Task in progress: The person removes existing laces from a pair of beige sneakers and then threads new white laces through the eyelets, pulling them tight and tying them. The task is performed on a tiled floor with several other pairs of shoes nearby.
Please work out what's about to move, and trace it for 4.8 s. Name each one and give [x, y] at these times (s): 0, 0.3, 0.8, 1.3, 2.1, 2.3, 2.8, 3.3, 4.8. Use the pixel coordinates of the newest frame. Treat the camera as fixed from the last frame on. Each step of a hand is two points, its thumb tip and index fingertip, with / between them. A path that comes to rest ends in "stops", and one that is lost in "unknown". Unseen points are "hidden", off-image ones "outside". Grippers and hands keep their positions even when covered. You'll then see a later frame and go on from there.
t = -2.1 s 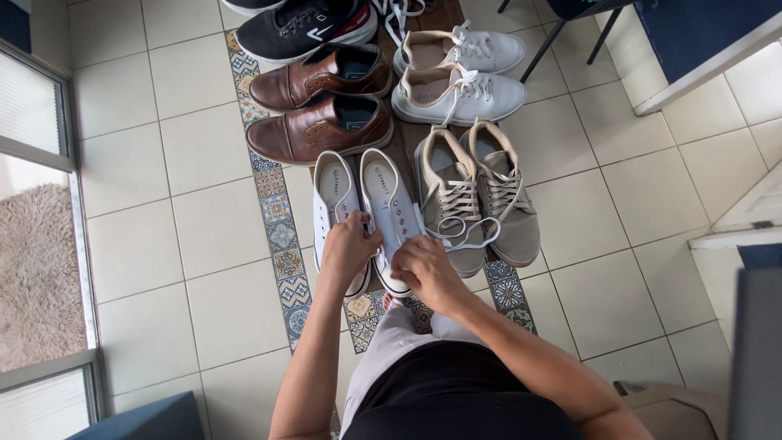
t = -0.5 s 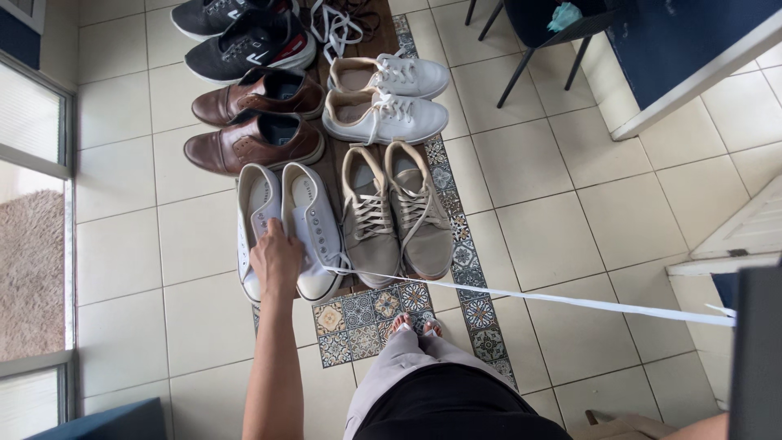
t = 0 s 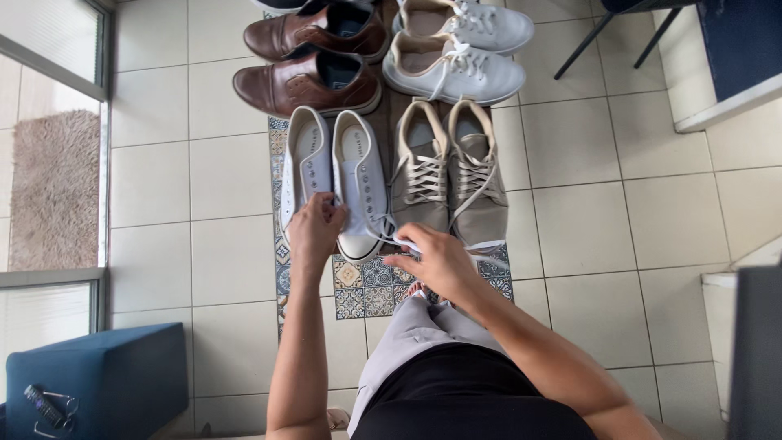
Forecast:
white shoelace: [409, 246] [437, 246] [393, 272] [348, 296] [376, 266] [377, 257] [512, 278] [638, 207] outside
left hand: [345, 207]/[331, 197] [352, 220]/[355, 211] [361, 226]/[361, 200] [360, 221]/[357, 203] [358, 238]/[352, 232] [353, 258]/[350, 255] [520, 308]/[510, 310] [655, 239]/[632, 233] [479, 165]/[463, 161]
right hand: [388, 262]/[403, 241] [370, 239]/[377, 234] [359, 294]/[347, 284] [362, 299]/[356, 289] [377, 226]/[389, 227] [380, 243]/[390, 234] [519, 232]/[505, 244] [662, 246]/[601, 174] outside

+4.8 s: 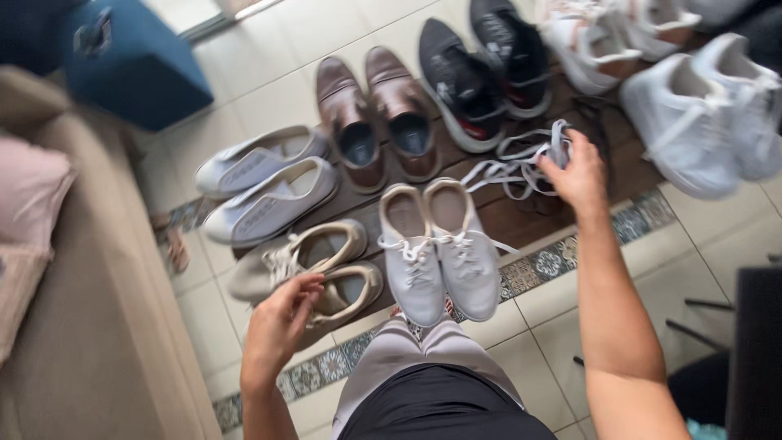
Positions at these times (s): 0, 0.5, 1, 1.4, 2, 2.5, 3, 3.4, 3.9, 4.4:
white shoelace: [552, 149] [516, 125] stops
beige shoelace: [282, 262] [282, 262] [283, 237] [289, 226] [283, 236] [279, 234] [288, 246] [268, 236] [262, 237] [257, 228]
beige sneaker: [296, 259] [296, 259] [293, 238] [294, 230] [290, 235] [288, 236] [276, 232] stops
left hand: [314, 294]/[318, 277] [259, 275]/[265, 260] [268, 217]/[284, 203] [304, 197]/[322, 197] [290, 203]/[298, 206] [295, 200]/[302, 209] [281, 231]/[285, 226] [262, 215]/[267, 218] [249, 212]/[252, 223] [234, 150]/[228, 161]
right hand: [539, 158]/[572, 129] [502, 216]/[513, 188] [302, 229]/[320, 211] [314, 214]/[327, 203] [314, 252]/[331, 241] [312, 233]/[310, 234] [345, 263]/[364, 273] [283, 239]/[298, 252] [277, 236]/[296, 252] [286, 248]/[294, 260]

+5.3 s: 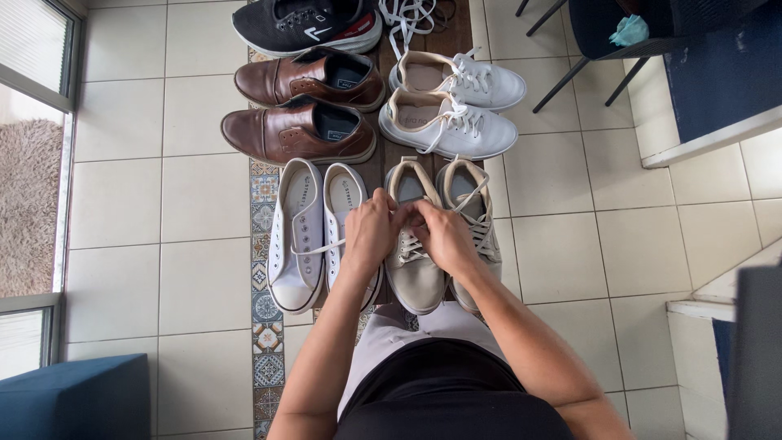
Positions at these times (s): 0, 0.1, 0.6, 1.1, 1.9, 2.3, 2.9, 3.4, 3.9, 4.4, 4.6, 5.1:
beige shoelace: [409, 240] [411, 238] [416, 237] [417, 231] [472, 234] [412, 236] [405, 236] [404, 239] [405, 245] [420, 236] [415, 235] [423, 228]
left hand: [410, 206]/[389, 207] [406, 210]/[386, 206] [388, 214]/[389, 202] [386, 211]/[387, 199] [438, 225]/[433, 222] [405, 233]/[400, 230] [367, 242]/[371, 252] [315, 222]/[323, 224] [376, 217]/[351, 219] [392, 214]/[384, 211] stops
right hand: [411, 226]/[410, 209] [418, 221]/[417, 205] [435, 218]/[437, 196] [450, 199]/[452, 197] [549, 248]/[569, 244] [422, 242]/[436, 236] [422, 239]/[437, 235] [430, 237]/[446, 232] [411, 239]/[415, 219] [456, 226]/[469, 204] [432, 228]/[437, 205] [481, 207]/[489, 197]

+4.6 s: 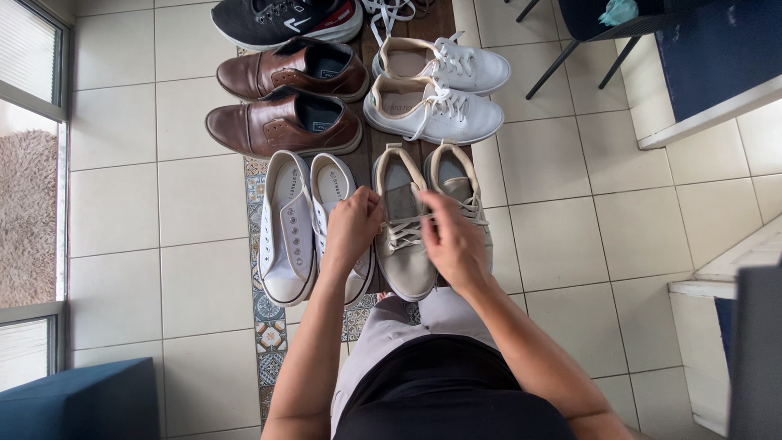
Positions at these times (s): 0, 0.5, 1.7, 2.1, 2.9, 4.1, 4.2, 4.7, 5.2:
beige shoelace: [406, 231] [414, 223] [432, 226] [413, 229] [413, 228] [389, 239] [397, 238] [413, 233] [409, 232]
left hand: [381, 206]/[376, 204] [380, 207]/[377, 205] [411, 229]/[405, 208] [393, 228]/[392, 221] [395, 226]/[393, 222] [353, 215]/[338, 216] [394, 214]/[372, 220] [387, 214]/[377, 213] [389, 213]/[381, 213]
right hand: [423, 223]/[426, 200] [471, 199]/[479, 189] [476, 184]/[482, 184] [418, 243]/[432, 243] [419, 240]/[432, 243] [410, 236]/[417, 227] [402, 234]/[406, 224] [455, 228]/[462, 221] [429, 215]/[431, 212]

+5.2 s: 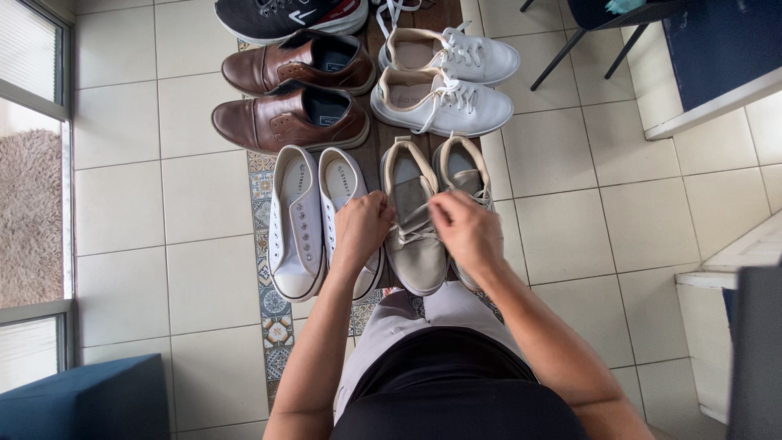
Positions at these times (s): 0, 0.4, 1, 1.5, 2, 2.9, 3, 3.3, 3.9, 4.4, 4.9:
beige shoelace: [413, 227] [423, 225] [427, 218] [442, 220] [414, 226] [372, 222] [396, 224] [409, 221] [380, 227] [412, 226] [392, 231]
left hand: [392, 208]/[384, 208] [394, 208]/[386, 208] [397, 211]/[385, 211] [423, 211]/[413, 203] [383, 232]/[380, 224] [316, 223]/[308, 221] [368, 217]/[358, 208] [403, 219]/[398, 217] [362, 200]/[346, 205] [387, 212]/[376, 213] [386, 213]/[378, 211]
right hand: [433, 210]/[434, 206] [454, 206]/[455, 193] [476, 193]/[479, 190] [467, 215]/[474, 210] [429, 233]/[437, 230] [424, 232]/[430, 229] [424, 232]/[431, 230] [425, 232]/[432, 232] [401, 234]/[408, 211] [455, 224]/[471, 201] [399, 223]/[400, 212]

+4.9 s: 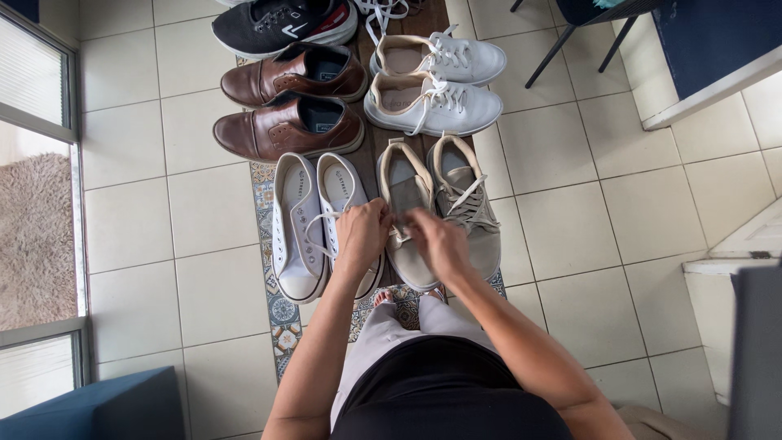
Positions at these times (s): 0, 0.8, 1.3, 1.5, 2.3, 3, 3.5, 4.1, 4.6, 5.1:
beige shoelace: [398, 233] [419, 229] [468, 222] [458, 222] [426, 224] [363, 229] [374, 226] [318, 220] [423, 252] [403, 242]
beige sneaker: [408, 215] [413, 216] [411, 215] [410, 213] [410, 212] [411, 212] [403, 212] [396, 208] stops
left hand: [392, 216]/[383, 214] [399, 216]/[389, 217] [398, 214]/[386, 214] [420, 217]/[408, 210] [420, 222]/[414, 209] [302, 223]/[283, 212] [352, 216]/[348, 213] [394, 192]/[376, 189] stops
right hand: [405, 225]/[405, 214] [427, 218]/[426, 213] [557, 179]/[558, 174] [501, 194]/[507, 190] [437, 236]/[444, 239] [437, 233]/[444, 239] [429, 233]/[437, 238] [403, 243]/[402, 239] [549, 328]/[540, 329] [394, 246]/[403, 233]

